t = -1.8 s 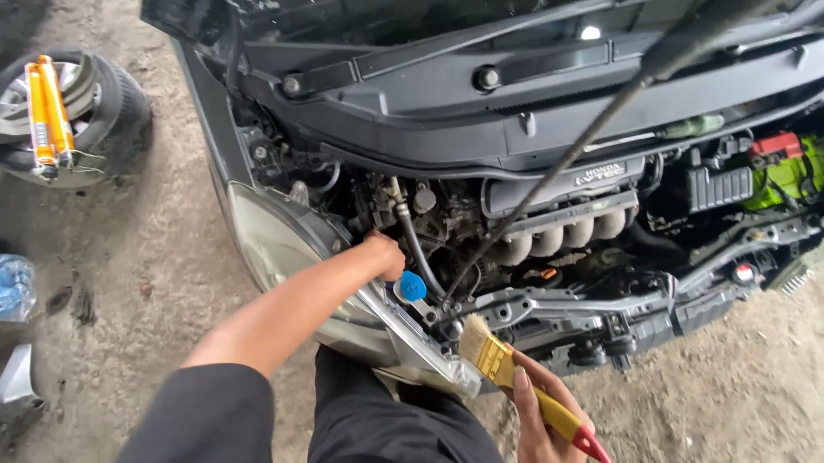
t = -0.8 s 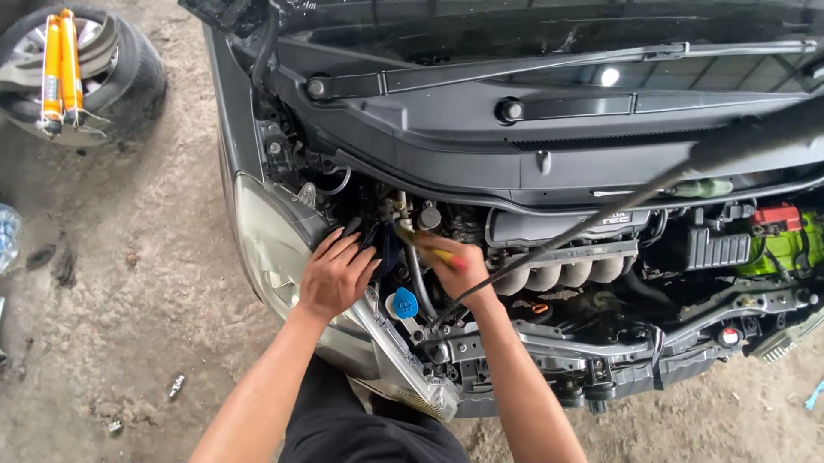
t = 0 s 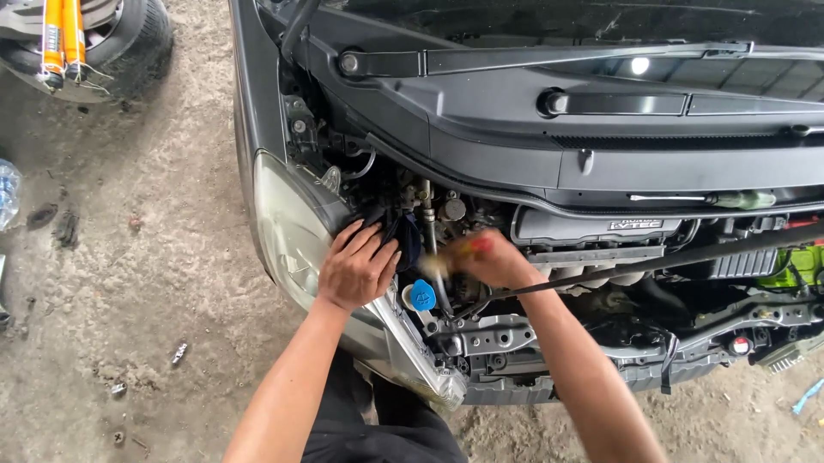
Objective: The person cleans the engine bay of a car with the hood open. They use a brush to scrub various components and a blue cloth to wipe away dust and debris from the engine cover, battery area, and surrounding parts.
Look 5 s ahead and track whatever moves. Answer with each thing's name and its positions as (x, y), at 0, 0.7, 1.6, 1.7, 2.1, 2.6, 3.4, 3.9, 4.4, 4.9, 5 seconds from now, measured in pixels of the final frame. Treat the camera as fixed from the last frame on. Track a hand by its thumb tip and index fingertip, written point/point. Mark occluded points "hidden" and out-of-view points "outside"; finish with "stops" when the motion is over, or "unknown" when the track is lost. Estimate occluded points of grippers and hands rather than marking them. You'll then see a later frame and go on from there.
yellow paintbrush with red tip: (456, 252) (466, 270) (467, 261) (460, 282) (469, 296) (493, 287) (569, 363) (564, 360) (551, 356) stops
dark blue cloth: (393, 237) (391, 238) (392, 239) (393, 239) (396, 241) (396, 240) hidden hidden hidden (442, 290) (442, 298)
left hand: (397, 254)/(394, 243) (394, 258)/(393, 244) (400, 252)/(395, 243) (399, 251)/(395, 242) (400, 254)/(395, 246) (407, 243)/(398, 239) (438, 287)/(440, 285) (443, 294)/(443, 283) (441, 297)/(442, 284) (442, 296)/(442, 279) (442, 305)/(441, 292)
right hand: (449, 267)/(441, 261) (459, 282)/(452, 275) (457, 276)/(448, 267) (455, 290)/(446, 285) (472, 303)/(454, 304) (483, 297)/(476, 287) (557, 363)/(550, 355) (551, 365)/(544, 354) (540, 358)/(534, 347) (538, 357)/(531, 342) (533, 357)/(526, 344)

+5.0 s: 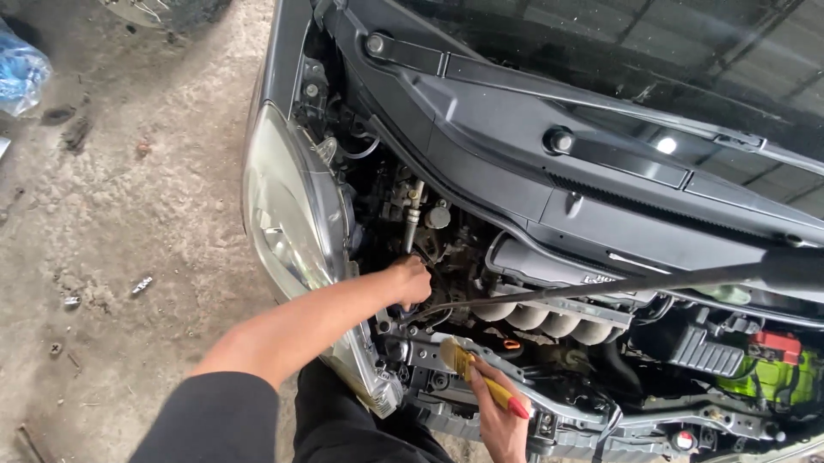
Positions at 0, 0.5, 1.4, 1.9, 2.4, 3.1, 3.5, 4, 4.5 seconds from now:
yellow paintbrush with red tip: (483, 378) (486, 383) (481, 270) (450, 238) (470, 241) (465, 265) (518, 373) (543, 402) (541, 314)
dark blue cloth: (407, 298) (411, 280) (423, 235) (352, 225) (402, 207) (400, 205) (408, 224) (418, 248) (428, 272)
left hand: (405, 305)/(408, 292) (408, 305)/(411, 297) (418, 244)/(421, 230) (362, 231)/(353, 214) (400, 210)/(392, 186) (407, 216)/(405, 193) (449, 222)/(449, 203) (441, 217)/(445, 227) (419, 250)/(419, 268)
right hand: (472, 374)/(469, 361) (476, 380)/(474, 368) (468, 271)/(470, 262) (447, 248)/(441, 234) (462, 240)/(467, 231) (474, 262)/(472, 256) (528, 372)/(526, 360) (553, 403)/(549, 388) (532, 308)/(536, 299)

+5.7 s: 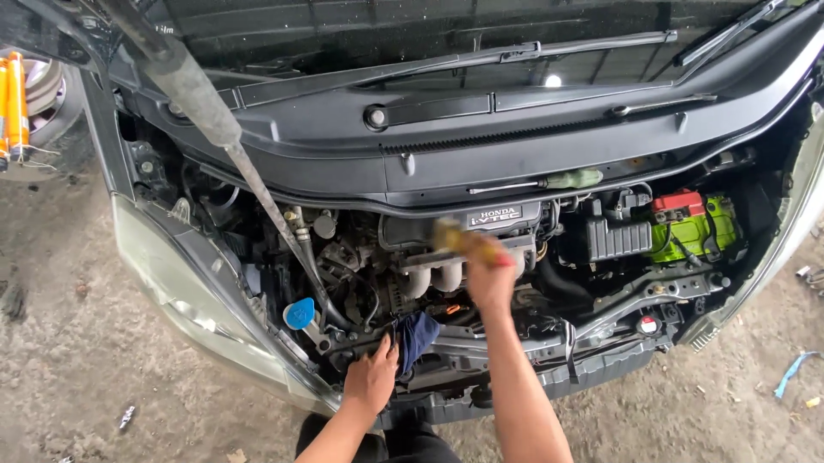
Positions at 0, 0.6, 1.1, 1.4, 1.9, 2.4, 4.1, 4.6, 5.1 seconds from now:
yellow paintbrush with red tip: (472, 244) (522, 243) (445, 244) (416, 233) (585, 227) (571, 217) (395, 286) (562, 235) (591, 227)
dark blue cloth: (411, 341) (408, 332) (407, 333) (398, 336) (401, 334) (399, 327) (397, 334) (415, 356) (423, 327)
left hand: (390, 364)/(395, 342) (384, 361)/(393, 332) (384, 361)/(391, 330) (380, 364)/(387, 331) (375, 369)/(384, 333) (379, 370)/(383, 333) (389, 363)/(383, 333) (435, 378)/(398, 353) (412, 320)/(397, 317)
right hand: (470, 245)/(470, 240) (516, 238)/(516, 238) (442, 240)/(440, 238) (420, 222)/(420, 224) (575, 216)/(579, 214) (567, 219)/(560, 213) (409, 289)/(386, 290) (551, 229)/(553, 226) (582, 217)/(587, 216)

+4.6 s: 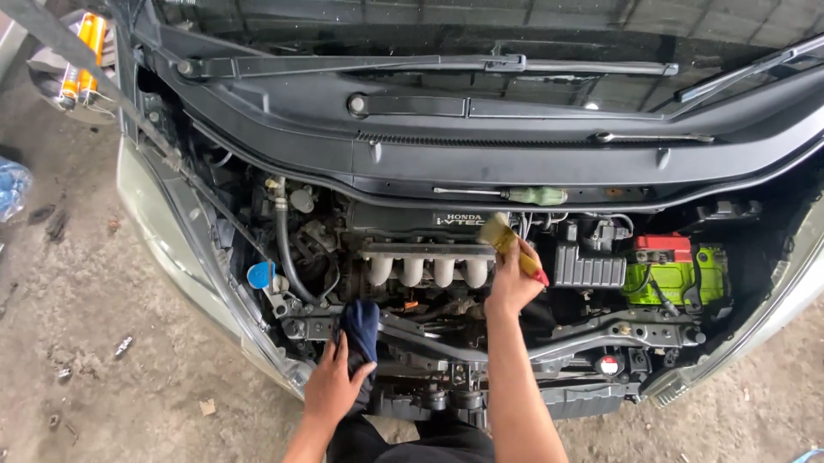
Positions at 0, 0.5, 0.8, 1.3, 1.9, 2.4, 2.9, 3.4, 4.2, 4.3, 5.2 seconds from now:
yellow paintbrush with red tip: (515, 251) (550, 249) (599, 333) (590, 392) (568, 391) (575, 407) (581, 409) (582, 405) (568, 393) (567, 390) (556, 362)
dark blue cloth: (359, 340) (362, 309) (389, 230) (378, 230) (448, 228) (495, 232) (509, 234) (477, 239) (362, 227) (356, 223) (350, 275)
left hand: (372, 364)/(345, 334) (350, 299)/(341, 295) (375, 220)/(355, 210) (383, 212)/(349, 214) (457, 225)/(438, 227) (503, 242)/(490, 218) (513, 238)/(504, 221) (482, 242)/(471, 220) (387, 214)/(352, 211) (382, 212)/(347, 210) (342, 288)/(337, 273)
right hand: (505, 243)/(509, 240) (541, 238)/(549, 238) (590, 320)/(595, 320) (585, 384)/(582, 382) (564, 379)/(561, 377) (569, 391)/(569, 388) (578, 396)/(575, 396) (581, 388)/(576, 391) (563, 383)/(561, 383) (564, 381)/(560, 381) (547, 354)/(546, 350)

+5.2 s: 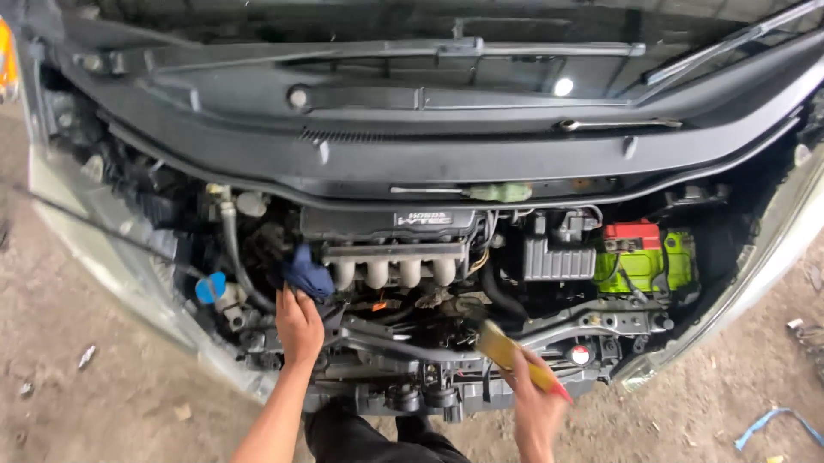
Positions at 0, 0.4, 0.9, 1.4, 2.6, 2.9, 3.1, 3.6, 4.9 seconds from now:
yellow paintbrush with red tip: (521, 361) (340, 264) (338, 271) (456, 255) (506, 296) (508, 295) (509, 297) (523, 289) (373, 174)
dark blue cloth: (306, 279) (304, 317) (310, 321) (307, 302) (400, 245) (429, 248) (459, 257) (329, 253) (400, 264)
left hand: (298, 294)/(293, 277) (267, 323)/(291, 319) (277, 311)/(306, 300) (272, 296)/(294, 286) (434, 271)/(416, 248) (438, 268)/(422, 246) (468, 284)/(458, 260) (358, 254)/(347, 247) (388, 283)/(393, 252)
right hand: (511, 355)/(511, 348) (336, 263)/(337, 258) (346, 273)/(341, 262) (449, 262)/(447, 253) (499, 293)/(501, 285) (499, 293)/(501, 283) (501, 293)/(502, 284) (520, 284)/(516, 281) (358, 170)/(363, 165)

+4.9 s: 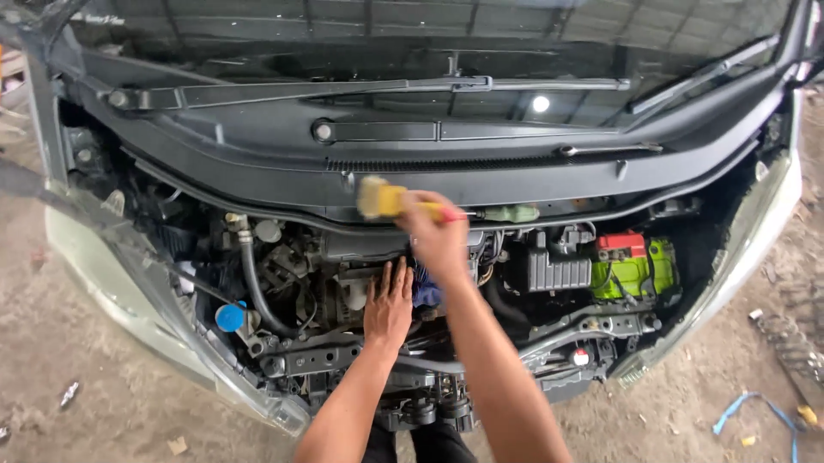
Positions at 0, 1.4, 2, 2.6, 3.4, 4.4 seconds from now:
yellow paintbrush with red tip: (409, 205) (665, 293) (700, 320) (684, 311) (640, 217) (666, 196)
dark blue cloth: (417, 283) (486, 173) (562, 171) (603, 173) (429, 180) (453, 177)
left hand: (406, 301)/(410, 271) (507, 184)/(504, 158) (573, 195)/(570, 174) (609, 196)/(601, 171) (447, 200)/(426, 171) (471, 195)/(444, 172)
right hand: (396, 201)/(399, 196) (669, 286)/(661, 280) (705, 312)/(693, 308) (690, 306)/(679, 300) (628, 218)/(624, 214) (657, 190)/(657, 189)

